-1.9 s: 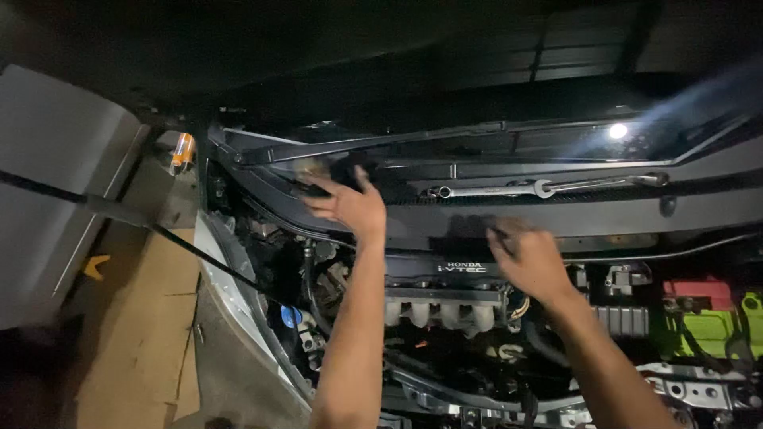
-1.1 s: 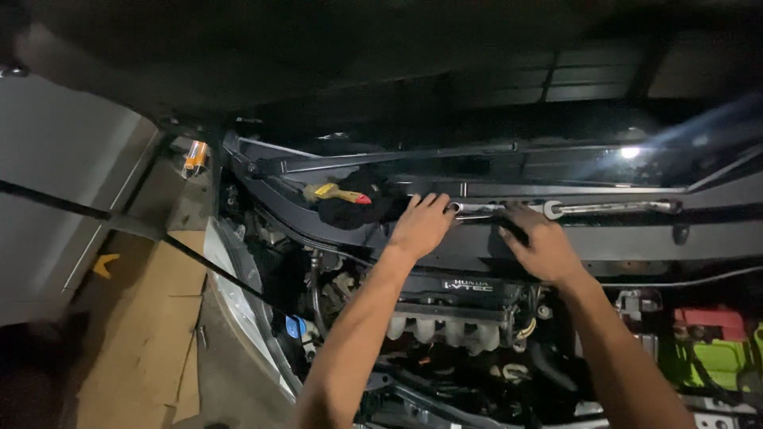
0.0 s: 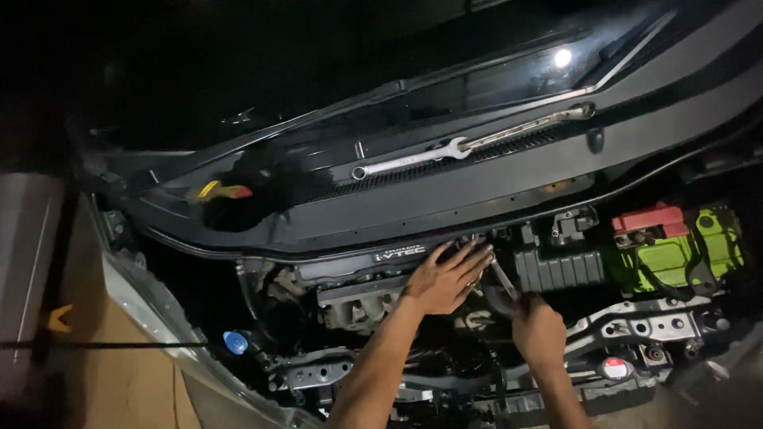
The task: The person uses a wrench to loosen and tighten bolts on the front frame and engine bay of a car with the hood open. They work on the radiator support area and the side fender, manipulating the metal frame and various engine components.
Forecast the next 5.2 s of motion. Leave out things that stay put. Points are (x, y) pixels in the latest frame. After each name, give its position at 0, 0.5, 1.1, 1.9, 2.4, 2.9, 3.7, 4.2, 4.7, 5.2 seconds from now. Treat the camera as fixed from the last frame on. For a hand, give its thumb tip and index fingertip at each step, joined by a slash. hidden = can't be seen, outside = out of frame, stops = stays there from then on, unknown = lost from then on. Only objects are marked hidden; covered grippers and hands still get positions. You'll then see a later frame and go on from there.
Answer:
left hand: (476, 289)/(493, 257) (464, 291)/(489, 255) (460, 294)/(485, 262) (469, 290)/(491, 260) (471, 290)/(489, 258) (464, 297)/(483, 264) stops
right hand: (519, 306)/(521, 309) (517, 319)/(526, 322) (512, 311)/(524, 317) (507, 314)/(517, 322) (495, 304)/(490, 314) (508, 301)/(524, 331) (507, 299)/(506, 313) (497, 298)/(495, 306) (506, 301)/(508, 331) (510, 305)/(502, 300)

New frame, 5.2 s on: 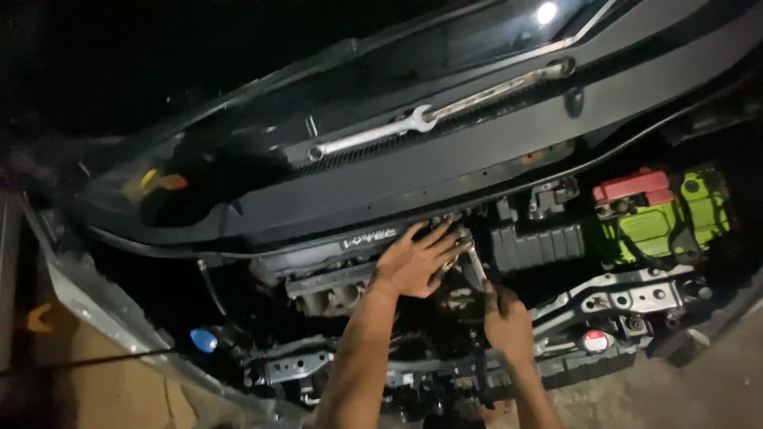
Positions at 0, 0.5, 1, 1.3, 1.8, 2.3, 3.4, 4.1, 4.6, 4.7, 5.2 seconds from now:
small ratchet wrench: (478, 267) (558, 238) (556, 243) (555, 243) (560, 241) (558, 240) (559, 239) (598, 203) (585, 206) (578, 213) (588, 208)
left hand: (443, 277)/(469, 243) (517, 264)/(535, 231) (548, 241)/(548, 210) (549, 240)/(550, 209) (547, 241)/(551, 207) (548, 242)/(550, 207) (548, 245)/(551, 209) (553, 221)/(559, 187) (557, 221)/(562, 189) (555, 222)/(562, 189) (560, 218)/(569, 185)
right hand: (490, 287)/(482, 282) (573, 260)/(566, 284) (563, 256)/(563, 267) (558, 258)/(554, 275) (563, 267)/(560, 277) (568, 264)/(568, 276) (572, 258)/(568, 270) (623, 215)/(626, 229) (606, 230)/(606, 234) (589, 243)/(594, 248) (611, 229)/(618, 242)

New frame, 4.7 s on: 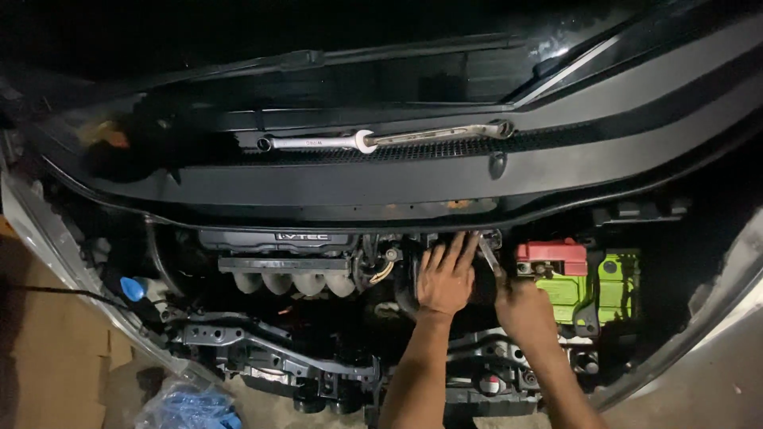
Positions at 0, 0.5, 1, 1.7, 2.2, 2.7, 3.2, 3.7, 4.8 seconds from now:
right hand: (495, 290)/(502, 296) (519, 282)/(525, 295) (498, 285)/(499, 300) (504, 291)/(508, 304) (496, 290)/(499, 303) (505, 282)/(514, 296) (494, 279)/(500, 308) (495, 286)/(498, 304) (488, 273)/(496, 317)

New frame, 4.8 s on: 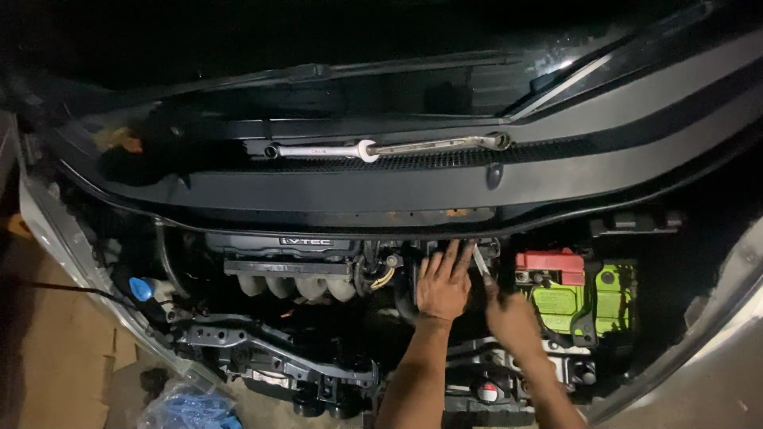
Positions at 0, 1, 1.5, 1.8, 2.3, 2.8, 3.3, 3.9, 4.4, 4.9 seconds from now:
small ratchet wrench: (483, 267) (533, 304) (527, 247) (520, 247) (518, 249) (519, 249) (509, 250) (516, 252) (516, 252) (523, 251)
left hand: (463, 270)/(471, 242) (466, 275)/(469, 244) (497, 261)/(507, 229) (492, 263)/(503, 233) (487, 270)/(495, 239) (493, 264)/(505, 234) stops
right hand: (485, 280)/(493, 324) (542, 313)/(535, 350) (533, 257)/(552, 258) (528, 265)/(552, 264) (526, 280)/(532, 280) (525, 276)/(539, 277) (503, 271)/(510, 274) (519, 280)/(529, 277) (518, 273)/(520, 274) (533, 268)/(540, 272)

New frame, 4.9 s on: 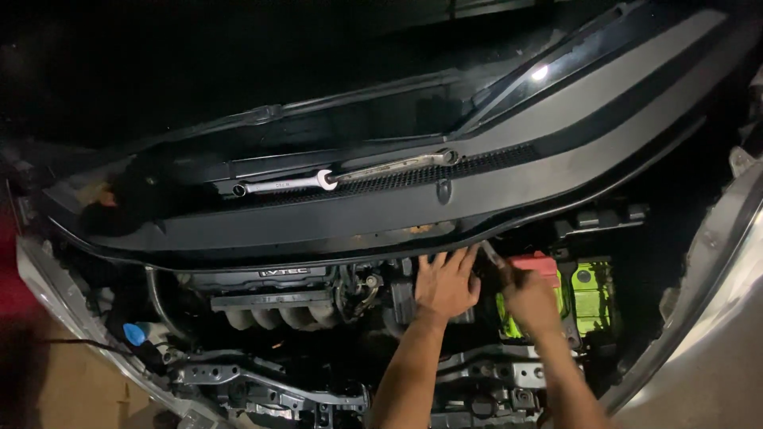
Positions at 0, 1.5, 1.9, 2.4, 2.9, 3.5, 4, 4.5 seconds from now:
small ratchet wrench: (497, 261) (527, 251) (532, 249) (528, 254) (533, 250) (531, 252) (533, 247) (529, 252)
left hand: (470, 276)/(475, 246) (481, 280)/(502, 249) (501, 273)/(517, 234) (516, 271)/(519, 230) (506, 266)/(517, 236) (506, 271)/(517, 234) (504, 268)/(515, 234) (499, 262)/(516, 235)
right hand: (507, 278)/(518, 280) (543, 277)/(551, 302) (541, 263)/(560, 287) (522, 295)/(526, 282) (553, 285)/(566, 287) (550, 292)/(554, 289) (567, 290)/(565, 290) (539, 277)/(538, 289)

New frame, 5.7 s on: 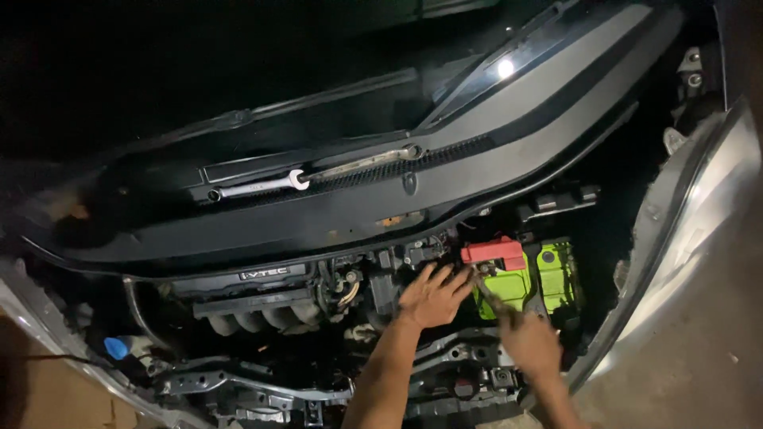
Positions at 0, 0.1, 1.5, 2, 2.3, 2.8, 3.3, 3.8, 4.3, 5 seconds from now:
small ratchet wrench: (491, 297) (485, 299) (484, 299) (495, 304) (554, 344) (566, 351) (566, 348) (554, 356) (565, 350) (559, 337)
left hand: (459, 301)/(478, 275) (459, 301)/(476, 280) (456, 298)/(474, 279) (459, 297)/(484, 271) (489, 321)/(506, 285) (521, 349)/(549, 323) (526, 349)/(552, 319) (518, 353)/(549, 323) (526, 368)/(551, 322) (534, 363)/(549, 323)
right hand: (501, 309)/(501, 328) (492, 312)/(493, 336) (488, 316)/(489, 335) (501, 302)/(515, 332) (564, 361)/(573, 408) (576, 365)/(577, 396) (576, 358)/(571, 376) (553, 365)/(554, 407) (573, 358)/(568, 368) (573, 360)/(575, 362)

